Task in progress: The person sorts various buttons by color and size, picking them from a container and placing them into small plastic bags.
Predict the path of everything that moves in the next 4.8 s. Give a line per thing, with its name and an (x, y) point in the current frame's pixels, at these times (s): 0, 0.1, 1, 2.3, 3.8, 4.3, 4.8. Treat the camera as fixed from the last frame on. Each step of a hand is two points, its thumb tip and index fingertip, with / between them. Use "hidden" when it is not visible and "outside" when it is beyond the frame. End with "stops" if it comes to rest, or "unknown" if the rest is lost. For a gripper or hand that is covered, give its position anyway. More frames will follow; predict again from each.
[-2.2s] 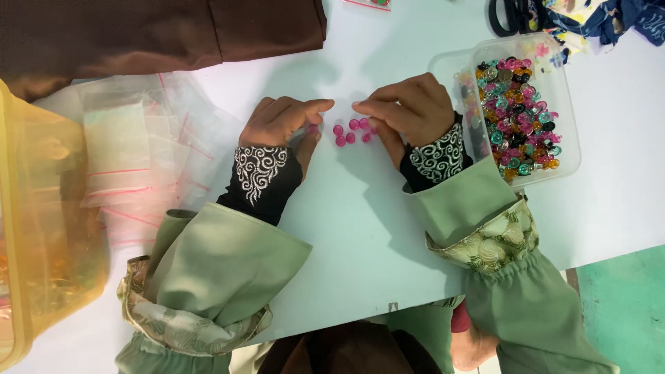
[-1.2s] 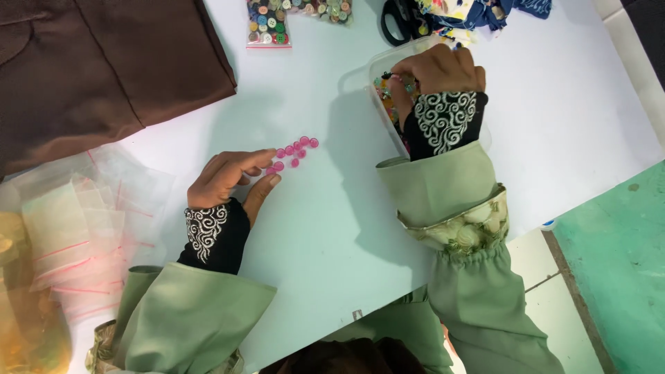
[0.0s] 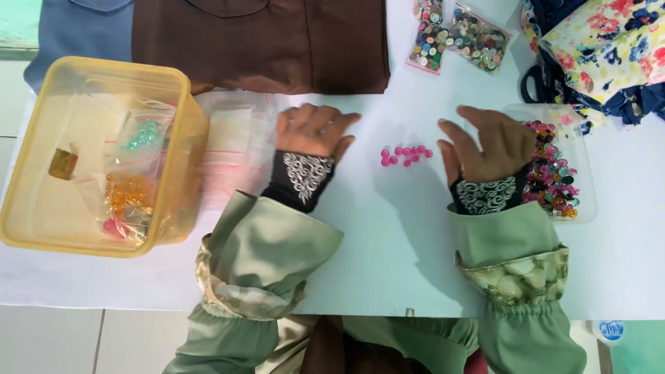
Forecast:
small clear zip bag: hidden hidden (210, 182) (393, 147) (393, 160) (382, 151) (382, 151)
left hand: (354, 134)/(354, 115) (318, 139)/(311, 115) (222, 183)/(207, 156) (393, 143)/(394, 136) (394, 163)/(382, 160) (386, 170)/(380, 118) (385, 160)/(383, 126)
right hand: (437, 146)/(443, 122) (416, 155)/(418, 137) (397, 166)/(397, 159) (411, 156)/(403, 153) (392, 177)/(390, 161) (402, 170)/(403, 167) (403, 170)/(407, 167)

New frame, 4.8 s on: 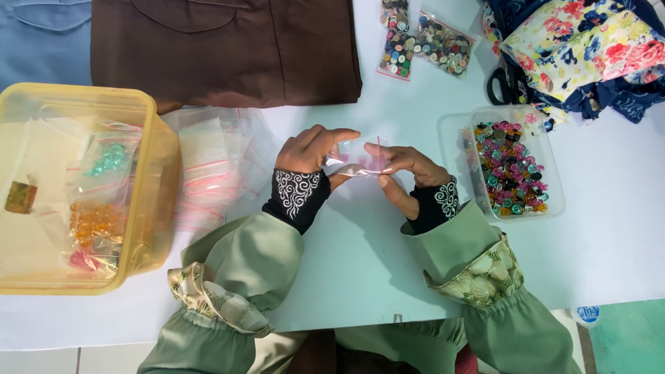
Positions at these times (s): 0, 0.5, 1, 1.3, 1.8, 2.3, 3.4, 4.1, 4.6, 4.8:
small clear zip bag: (356, 159) (364, 166) (353, 173) (352, 173) (345, 166) (334, 162) (355, 181) (338, 162) (346, 166) (353, 172)
left hand: (360, 168)/(355, 134) (371, 167)/(368, 145) (367, 167)/(363, 154) (356, 159)/(350, 160) (358, 163)/(353, 156) (361, 159)/(354, 146) (376, 187)/(372, 172) (364, 169)/(359, 152) (368, 175)/(366, 160) (372, 176)/(370, 163)
right hand: (377, 176)/(382, 173) (366, 185)/(366, 177) (354, 193)/(348, 167) (343, 219)/(337, 183) (366, 185)/(356, 169) (395, 164)/(382, 156) (368, 187)/(359, 185) (381, 172)/(372, 161) (392, 167)/(380, 162) (386, 173)/(385, 163)

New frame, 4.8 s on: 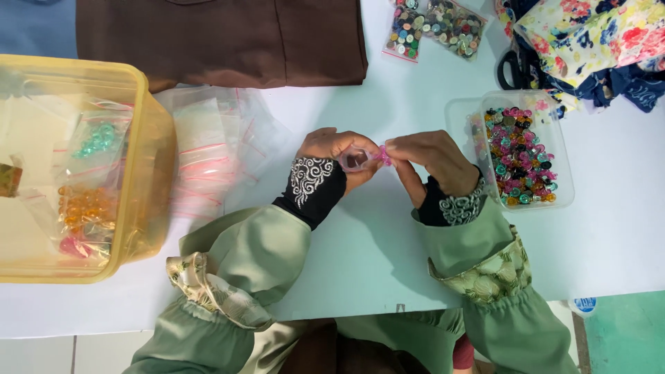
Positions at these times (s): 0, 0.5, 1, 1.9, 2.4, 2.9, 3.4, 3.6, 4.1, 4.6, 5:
small clear zip bag: (355, 159) (347, 150) (341, 148) (345, 146) (330, 138) (337, 145) (357, 166) (359, 167) (373, 145) (383, 145) (377, 152)
bunch of pink buttons: (383, 157) (381, 157) (375, 167) (374, 158) hidden hidden hidden hidden (363, 160) (371, 170) (370, 168)
left hand: (375, 163)/(373, 150) (371, 157)/(368, 142) (362, 154)/(361, 135) (370, 155)/(368, 139) (352, 143)/(352, 122) (360, 149)/(358, 131) (377, 174)/(370, 158) (379, 174)/(372, 158) (383, 175)/(378, 133) (389, 178)/(383, 162) (381, 153)/(379, 141)
right hand: (391, 159)/(391, 149) (389, 148)/(380, 136) (380, 163)/(369, 159) (388, 153)/(379, 136) (354, 157)/(352, 159) (378, 158)/(370, 157) (373, 170)/(365, 167) (377, 170)/(364, 168) (407, 143)/(403, 144) (416, 138)/(427, 122) (399, 151)/(408, 131)

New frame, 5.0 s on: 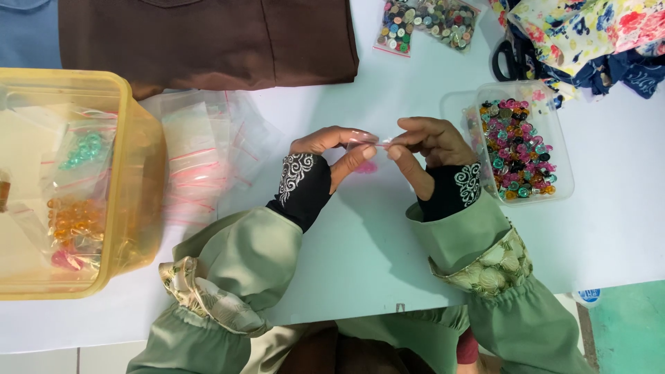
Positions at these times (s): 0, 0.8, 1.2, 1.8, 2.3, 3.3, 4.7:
small clear zip bag: (371, 151) (367, 154) (388, 135) (374, 151) (374, 155) (392, 135) (234, 176)
bunch of pink buttons: (365, 166) (359, 167) (379, 150) (367, 168) (368, 168) (382, 162) (216, 205)
left hand: (375, 151)/(373, 138) (371, 144)/(376, 143) (364, 137)/(359, 128) (371, 142)/(371, 136) (376, 146)/(372, 145) (383, 171)/(377, 154) (166, 220)/(165, 215)
right hand: (394, 148)/(402, 127) (385, 148)/(383, 152) (409, 131)/(408, 134) (401, 140)/(403, 125) (393, 143)/(395, 146) (401, 141)/(402, 136) (226, 184)/(237, 163)

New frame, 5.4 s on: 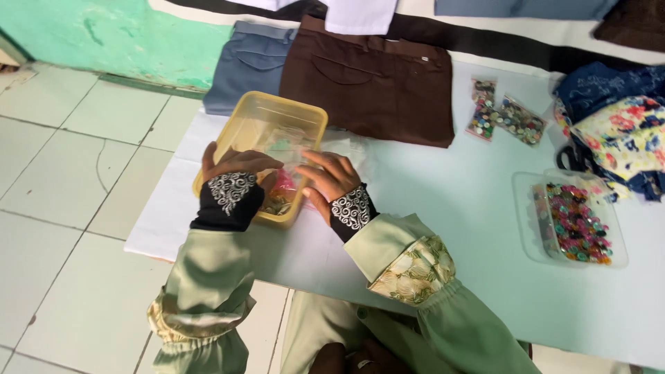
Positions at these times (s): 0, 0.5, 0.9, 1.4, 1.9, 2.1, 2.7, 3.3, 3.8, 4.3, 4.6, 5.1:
clear plastic tub of mixed buttons: (580, 220) (580, 220) (572, 220) (535, 217) (455, 262) (456, 264) (447, 259) stops
left hand: (273, 176)/(275, 166) (370, 216)/(372, 203) (458, 259)/(469, 232) (466, 238)/(474, 223) (450, 226)/(465, 224) (439, 241)/(453, 234) (426, 244)/(452, 234) (433, 239)/(446, 227) (419, 237)/(451, 229) (435, 235)/(449, 237) (428, 234)/(445, 221) (435, 239)/(453, 226)
right hand: (305, 188)/(295, 170) (435, 212)/(440, 188) (609, 240)/(631, 224) (602, 253)/(601, 236) (526, 256)/(512, 242) (526, 263)/(516, 247) (425, 258)/(442, 251) (446, 240)/(454, 247) (509, 232)/(496, 221) (480, 248)/(484, 250) (468, 247)/(477, 249) (485, 240)/(480, 241)

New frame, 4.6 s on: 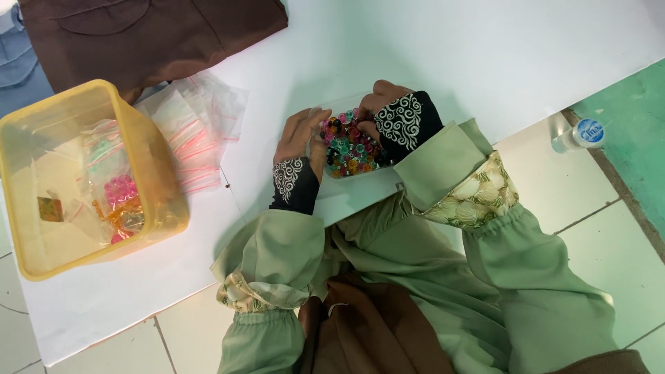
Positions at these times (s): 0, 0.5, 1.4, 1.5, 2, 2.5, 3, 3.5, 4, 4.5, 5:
left hand: (314, 134)/(321, 109) (321, 134)/(327, 108) (314, 133)/(327, 106) (313, 138)/(327, 110) (310, 116)/(321, 84) (301, 84)/(309, 59) (332, 77)/(327, 80) (338, 63)/(335, 81) (339, 92)/(333, 92) (353, 70)/(336, 80) (353, 62)/(348, 48)
right hand: (360, 117)/(368, 113) (361, 101)/(359, 104) (347, 131)/(365, 119) (345, 127)/(367, 120) (353, 77)/(368, 86) (355, 47)/(357, 61) (351, 63)/(354, 64) (373, 69)/(378, 65) (378, 80)/(384, 70) (374, 74)/(378, 66) (376, 78)/(374, 74)

